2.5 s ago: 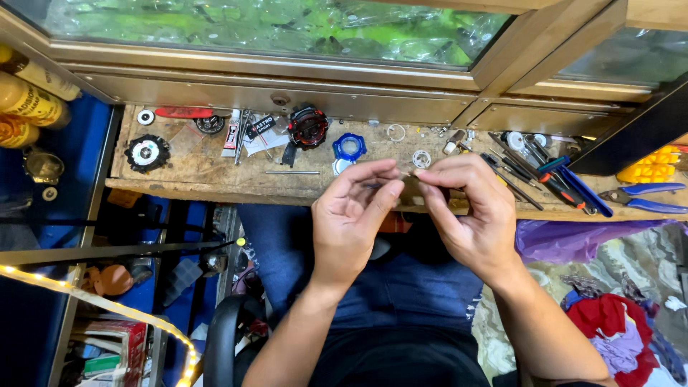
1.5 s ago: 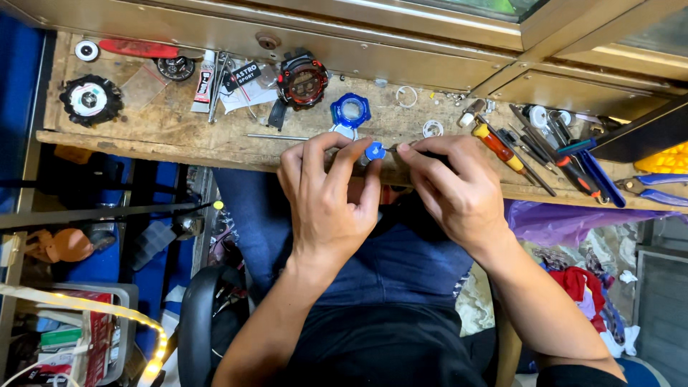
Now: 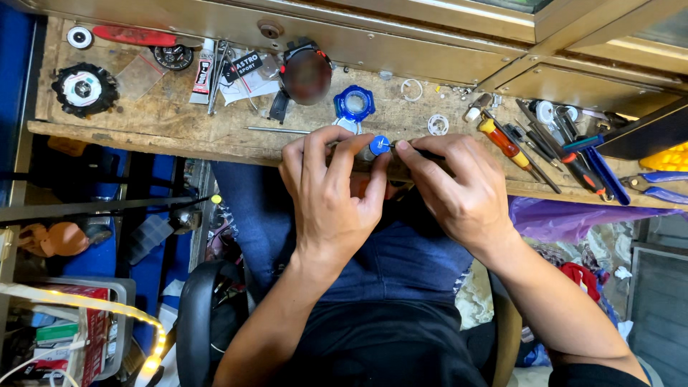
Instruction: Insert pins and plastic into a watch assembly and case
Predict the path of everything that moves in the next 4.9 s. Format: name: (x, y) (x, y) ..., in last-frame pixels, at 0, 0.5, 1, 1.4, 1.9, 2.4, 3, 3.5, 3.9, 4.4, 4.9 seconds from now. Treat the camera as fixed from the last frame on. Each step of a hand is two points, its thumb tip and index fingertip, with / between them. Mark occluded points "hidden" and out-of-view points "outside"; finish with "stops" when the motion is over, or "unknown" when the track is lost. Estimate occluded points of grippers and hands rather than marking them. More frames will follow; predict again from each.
black tweezers: (424, 154) (424, 155) (424, 155) (425, 155) (425, 154) (426, 153) (417, 140) (412, 142) (412, 142) (421, 150) (423, 152)
right hand: (410, 158)/(404, 157) (410, 159)/(404, 155) (409, 159)/(402, 154) (411, 161)/(402, 155) (411, 160)/(401, 154) (412, 159)/(406, 154) (421, 149)/(408, 140) (415, 150)/(402, 143) (415, 149)/(403, 144) (413, 161)/(398, 149) (416, 158)/(401, 150)

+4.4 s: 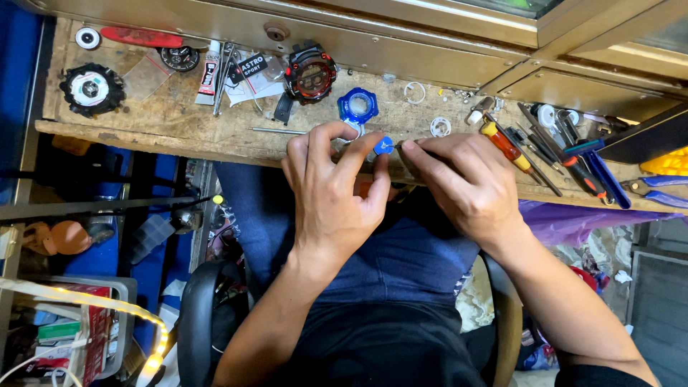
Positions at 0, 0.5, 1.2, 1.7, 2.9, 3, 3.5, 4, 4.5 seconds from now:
black tweezers: (424, 152) (426, 154) (428, 155) (430, 154) (425, 181) (425, 181) (423, 183) (423, 183) (420, 188)
right hand: (416, 163)/(401, 150) (419, 160)/(404, 151) (418, 158)/(407, 153) (418, 159)/(406, 151) (402, 168)/(402, 164) (404, 169)/(403, 165) (403, 172)/(405, 165) (404, 172)/(403, 165) (403, 174)/(398, 162)

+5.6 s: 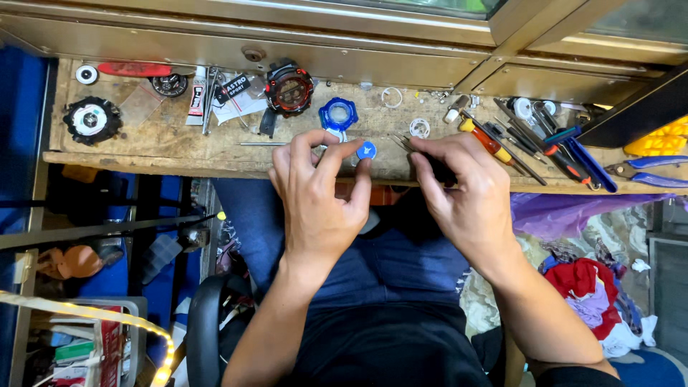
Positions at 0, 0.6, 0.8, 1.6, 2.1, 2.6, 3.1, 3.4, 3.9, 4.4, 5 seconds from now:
black tweezers: (433, 164) (429, 160) (428, 160) (428, 157) (427, 152) (427, 151) (427, 157) (426, 159) (425, 160) (431, 175) (443, 179)
left hand: (364, 163)/(362, 145) (363, 158)/(355, 139) (363, 158)/(357, 139) (363, 159)/(359, 132) (363, 160)/(359, 132) (362, 160)/(360, 133) (368, 151)/(363, 128) (366, 151)/(369, 144) (373, 150)/(374, 146) (357, 157)/(373, 148) (386, 166)/(397, 158)
right hand: (415, 156)/(414, 143) (413, 151)/(407, 142) (413, 151)/(406, 143) (413, 150)/(404, 138) (412, 148)/(403, 140) (412, 149)/(404, 141) (409, 152)/(405, 140) (413, 152)/(407, 149) (410, 159)/(406, 153) (414, 178)/(420, 165) (422, 175)/(429, 163)

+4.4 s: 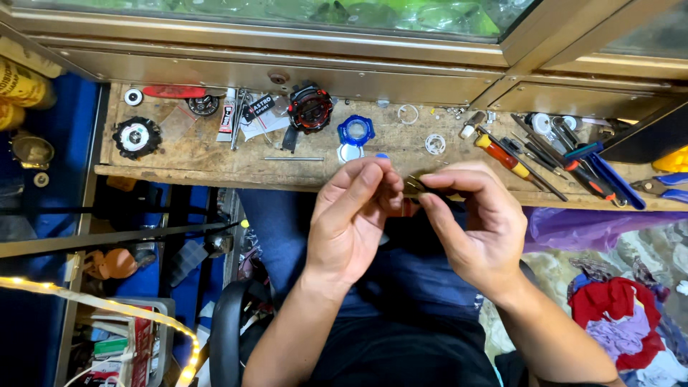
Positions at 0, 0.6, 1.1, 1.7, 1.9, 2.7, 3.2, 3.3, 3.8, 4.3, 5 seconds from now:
black tweezers: (443, 192) (454, 196) (459, 197) (455, 195) (454, 195) (431, 169) (422, 173) stops
left hand: (372, 175)/(387, 166) (399, 183)/(410, 175) (403, 183)/(416, 176) (401, 182)/(415, 173) (401, 182)/(415, 171) (366, 171)/(363, 158) (368, 174)/(369, 160) (369, 174)/(368, 163) (367, 173)/(370, 162) (367, 174)/(371, 163) (362, 181)/(381, 169)
right hand: (426, 194)/(432, 183) (434, 192)/(440, 181) (441, 192)/(443, 184) (436, 189)/(436, 182) (437, 187)/(437, 181) (421, 169)/(417, 165) (410, 178)/(400, 172) stops

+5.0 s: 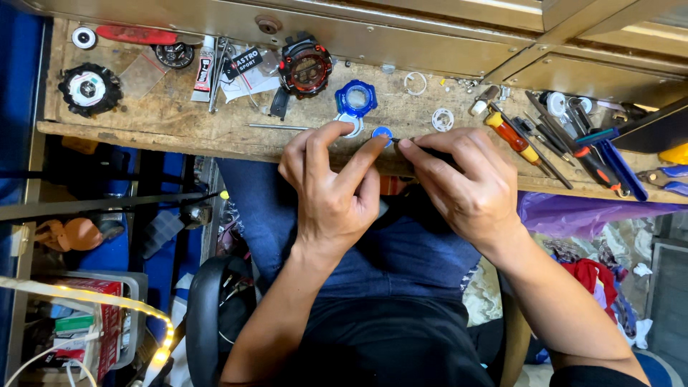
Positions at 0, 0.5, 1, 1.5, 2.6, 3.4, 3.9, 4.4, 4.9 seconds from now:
small blue watch dial with movement: (382, 137) (381, 137) (380, 136) (381, 135) (389, 140) (389, 129) (389, 122) (392, 128) (403, 133)
black tweezers: (429, 153) (431, 152) (432, 148) (434, 165) (475, 151) hidden hidden hidden hidden
blue plastic watch case: (356, 98) (356, 98) (356, 98) (356, 98) (356, 98) (339, 116) (367, 120) (378, 122) (382, 121)
left hand: (361, 156)/(385, 143) (364, 147)/(375, 129) (367, 148)/(372, 126) (375, 148)/(377, 126) (373, 126)/(371, 78) (320, 128)/(349, 115) (350, 133)/(363, 116) (365, 134)/(375, 117) (373, 138)/(380, 119)
right hand: (414, 158)/(403, 152) (414, 158)/(403, 151) (416, 155)/(407, 149) (409, 151)/(401, 146) (445, 128)/(442, 111) (395, 143)/(396, 137) (403, 134)/(408, 95) (408, 130)/(408, 117) (408, 141)/(413, 130)

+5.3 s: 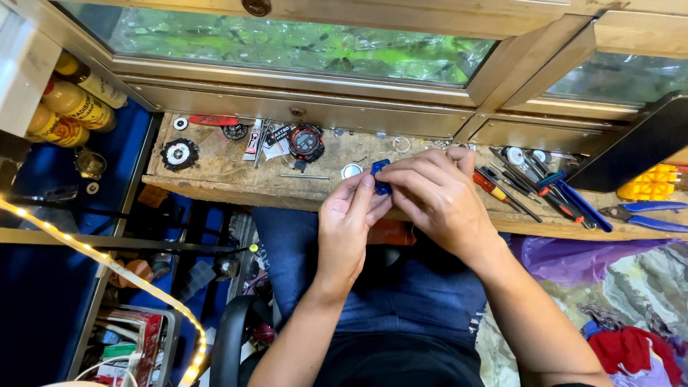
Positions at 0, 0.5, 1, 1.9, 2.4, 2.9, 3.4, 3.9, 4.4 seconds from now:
small blue watch dial with movement: (384, 175) (386, 179) (385, 183) (359, 202) (359, 205) (365, 210) (374, 213) (382, 216) (388, 220)
black tweezers: hidden hidden hidden (435, 183) (463, 148) stops
blue plastic watch case: (382, 176) (383, 178) (382, 182) (358, 201) (359, 205) (365, 210) (375, 214) (384, 217) (391, 220)
tiny metal watch stem pin: hidden hidden hidden hidden hidden (434, 178) (418, 199) (406, 207) (406, 213)
left hand: (368, 179)/(377, 169) (371, 182)/(377, 171) (375, 191)/(378, 181) (358, 203)/(356, 190) (359, 208)/(356, 191) (364, 212)/(361, 194) (374, 216)/(372, 198) (382, 222)/(381, 199) (389, 226)/(387, 202)
right hand: (388, 178)/(381, 177) (390, 180)/(392, 174) (389, 190)/(393, 184) (432, 186)/(435, 179) (470, 153)/(466, 148) (440, 181)/(440, 175) (422, 195)/(432, 195) (409, 205)/(417, 203) (404, 217)/(413, 209)

